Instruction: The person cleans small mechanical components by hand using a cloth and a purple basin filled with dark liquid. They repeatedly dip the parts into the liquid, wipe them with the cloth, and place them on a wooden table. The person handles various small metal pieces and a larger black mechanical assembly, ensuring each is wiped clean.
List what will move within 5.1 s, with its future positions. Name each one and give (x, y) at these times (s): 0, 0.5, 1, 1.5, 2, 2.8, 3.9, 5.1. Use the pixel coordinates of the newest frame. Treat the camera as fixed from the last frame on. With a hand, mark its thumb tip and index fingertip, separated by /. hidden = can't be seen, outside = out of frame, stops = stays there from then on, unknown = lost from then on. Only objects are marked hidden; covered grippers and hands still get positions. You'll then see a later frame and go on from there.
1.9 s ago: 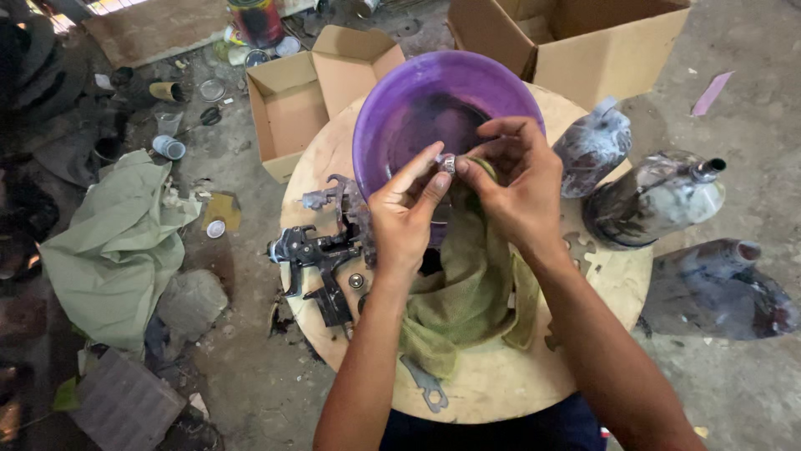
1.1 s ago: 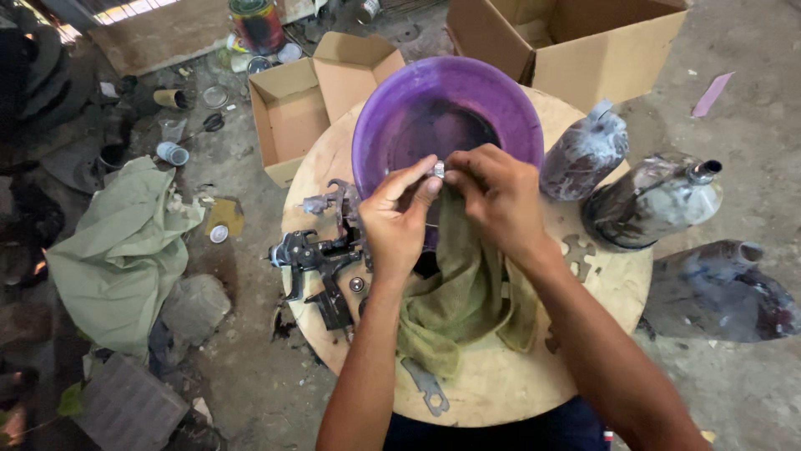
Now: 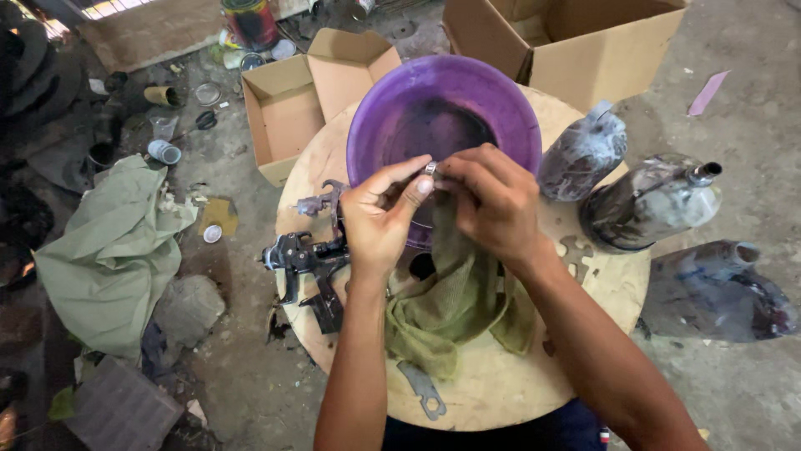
olive green cleaning cloth: (456, 296) (463, 281) (461, 284) (459, 286) (459, 290) (463, 290) (466, 275) (459, 287)
left hand: (431, 179)/(426, 156) (439, 180)/(429, 153) (437, 184)/(419, 140) (430, 190)/(427, 155) (429, 193)/(427, 156) (433, 190)/(427, 155) (431, 184)/(425, 153) (430, 174)/(436, 150)
right hand: (454, 172)/(449, 165) (467, 168)/(463, 172) (453, 174)/(452, 154) (448, 166)/(452, 151) (446, 180)/(451, 162) (443, 189)/(447, 173) (477, 142)/(481, 133) (454, 154)/(450, 155)

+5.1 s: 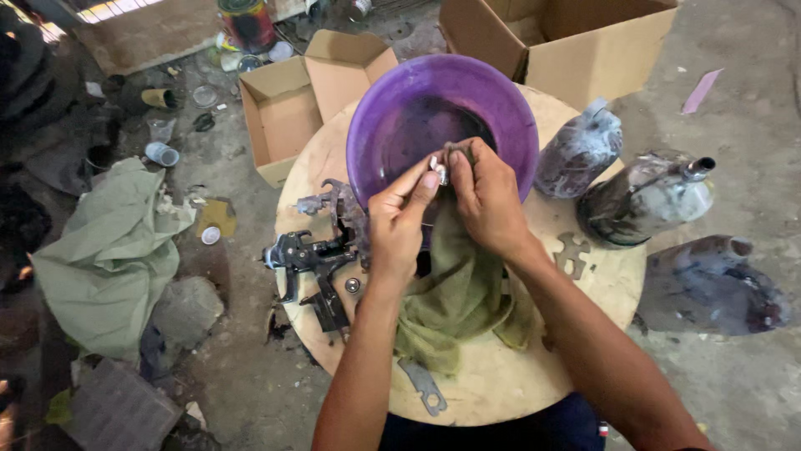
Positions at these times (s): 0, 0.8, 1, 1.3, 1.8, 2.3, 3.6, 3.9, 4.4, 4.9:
small silver spray gun air cap: (438, 170) (438, 174) (446, 180) (445, 180) (449, 185) (432, 171) (429, 163) (429, 163) (432, 167) (436, 170)
left hand: (433, 174)/(438, 150) (446, 188)/(420, 150) (451, 191)/(425, 150) (450, 193)/(413, 149) (450, 199)/(415, 155) (430, 182)/(427, 162) (429, 172)/(423, 156) (425, 173)/(426, 156) (454, 187)/(452, 171) (439, 185)/(429, 161)
right hand: (456, 155)/(452, 156) (449, 175)/(454, 160) (454, 155)/(454, 148) (477, 143)/(471, 138) (456, 159)/(456, 152) (465, 157)/(466, 144) (446, 168)/(448, 157) (448, 166)/(448, 149) (458, 159)/(460, 154) (461, 154)/(485, 133)

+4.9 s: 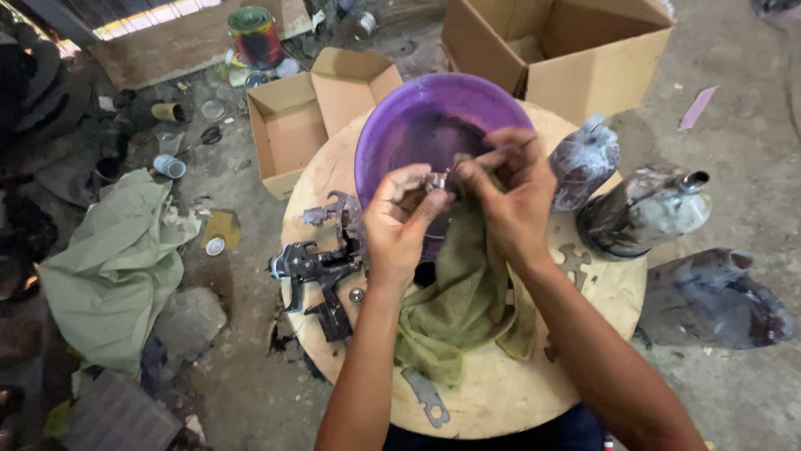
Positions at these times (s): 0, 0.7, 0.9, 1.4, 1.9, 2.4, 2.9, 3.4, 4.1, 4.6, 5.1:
small silver spray gun air cap: (437, 180) (433, 194) (434, 194) (432, 193) (435, 185) (423, 183) (437, 184) (433, 193) (438, 202) (436, 190) (433, 190)
left hand: (440, 195)/(430, 172) (435, 201)/(426, 183) (442, 204)/(426, 181) (439, 204)/(427, 182) (438, 199)/(430, 178) (412, 187)/(418, 172) (441, 200)/(426, 173) (442, 200)/(428, 172) (438, 208)/(437, 179) (445, 202)/(437, 176) (438, 203)/(430, 178)
right hand: (462, 165)/(485, 144) (454, 175)/(458, 174) (455, 178)/(463, 173) (459, 183)/(468, 175) (455, 181)/(459, 172) (462, 175)/(467, 167) (467, 178)/(476, 171) (446, 185)/(455, 175) (457, 202)/(445, 191) (467, 190)/(458, 178) (457, 207)/(448, 190)

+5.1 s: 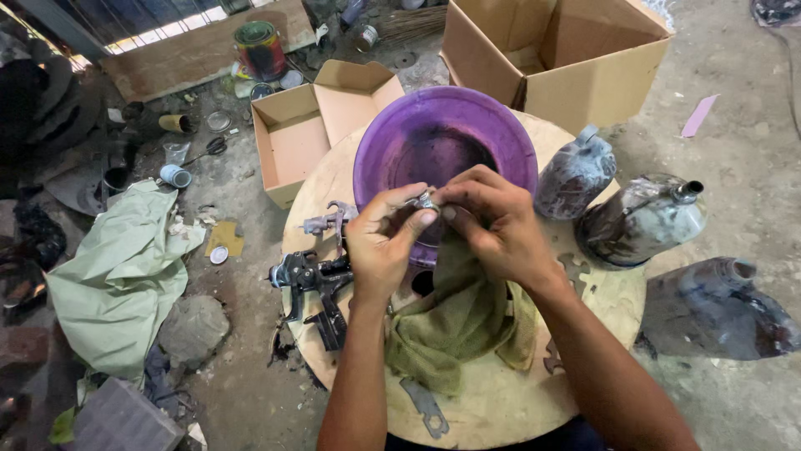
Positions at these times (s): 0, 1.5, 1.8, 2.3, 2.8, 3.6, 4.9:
small silver spray gun air cap: (425, 200) (420, 199) (426, 206) (422, 215) (410, 202) (408, 201) (421, 201)
left hand: (431, 213)/(423, 189) (425, 209)/(417, 191) (430, 216)/(423, 197) (425, 225)/(415, 209) (411, 213)/(410, 190) (395, 208)/(403, 179) (416, 206)/(420, 189)
right hand: (449, 217)/(440, 200) (454, 210)/(434, 197) (447, 215)/(435, 206) (437, 220)/(430, 216) (445, 214)/(430, 203) (470, 198)/(465, 183) (451, 210)/(439, 197)

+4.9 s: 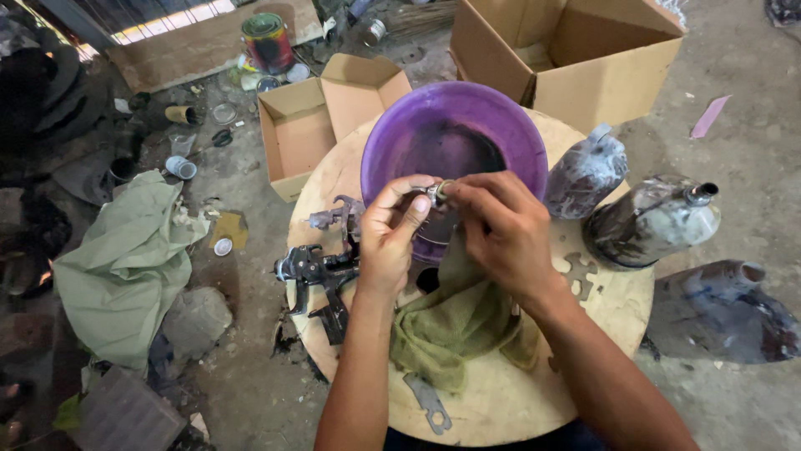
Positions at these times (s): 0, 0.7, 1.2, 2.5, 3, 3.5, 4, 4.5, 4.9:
small silver spray gun air cap: (432, 193) (427, 196) (434, 194) (424, 200) (444, 201) (436, 209) (456, 212) (463, 217) (438, 208)
olive green cleaning cloth: (459, 316) (461, 317) (466, 319) (468, 321) (468, 314) (470, 319) (472, 313) (477, 312) (471, 320)
left hand: (426, 199)/(431, 181) (420, 197)/(425, 182) (428, 196)/(431, 182) (410, 194)/(416, 193) (434, 200)/(436, 185) (425, 205)/(431, 201) (450, 215)/(446, 206) (454, 224)/(453, 210) (429, 201)/(432, 199)
right hand: (463, 202)/(451, 189) (445, 217)/(439, 201) (447, 207)/(451, 192) (451, 218)/(439, 200) (468, 203)/(463, 194) (458, 219)/(465, 218) (470, 211)/(487, 196) (473, 213)/(493, 203) (455, 216)/(475, 220)

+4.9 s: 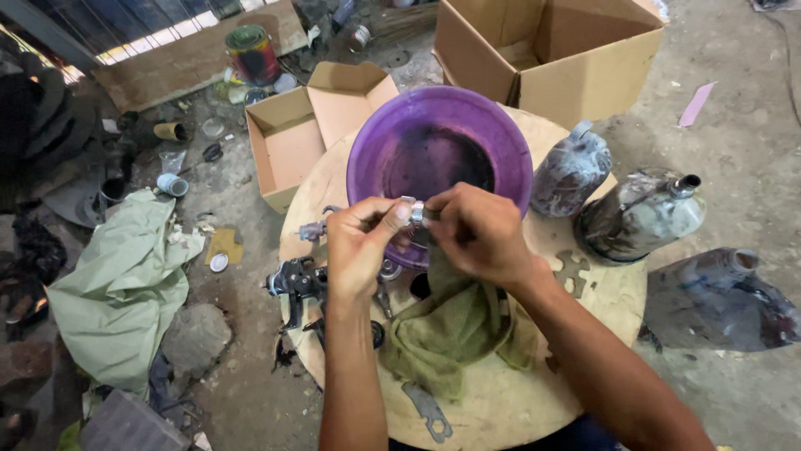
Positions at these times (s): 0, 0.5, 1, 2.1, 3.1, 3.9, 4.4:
small silver spray gun air cap: (416, 213) (425, 209) (442, 202) (402, 213) (418, 215) (411, 198) (412, 203)
olive green cleaning cloth: (452, 323) (455, 316) (461, 309) (455, 302) (447, 303) (450, 313) (440, 325)
left hand: (407, 207)/(410, 204) (416, 205)/(418, 197) (438, 213)/(429, 191) (409, 235)/(397, 201) (425, 233)/(417, 198) (396, 198)/(405, 194) (406, 205)/(413, 193)
right hand: (432, 221)/(451, 224) (442, 210)/(465, 208) (456, 201)/(473, 190) (452, 205)/(450, 183) (440, 186)/(437, 175) (437, 203)/(440, 175) (427, 197)/(429, 183)

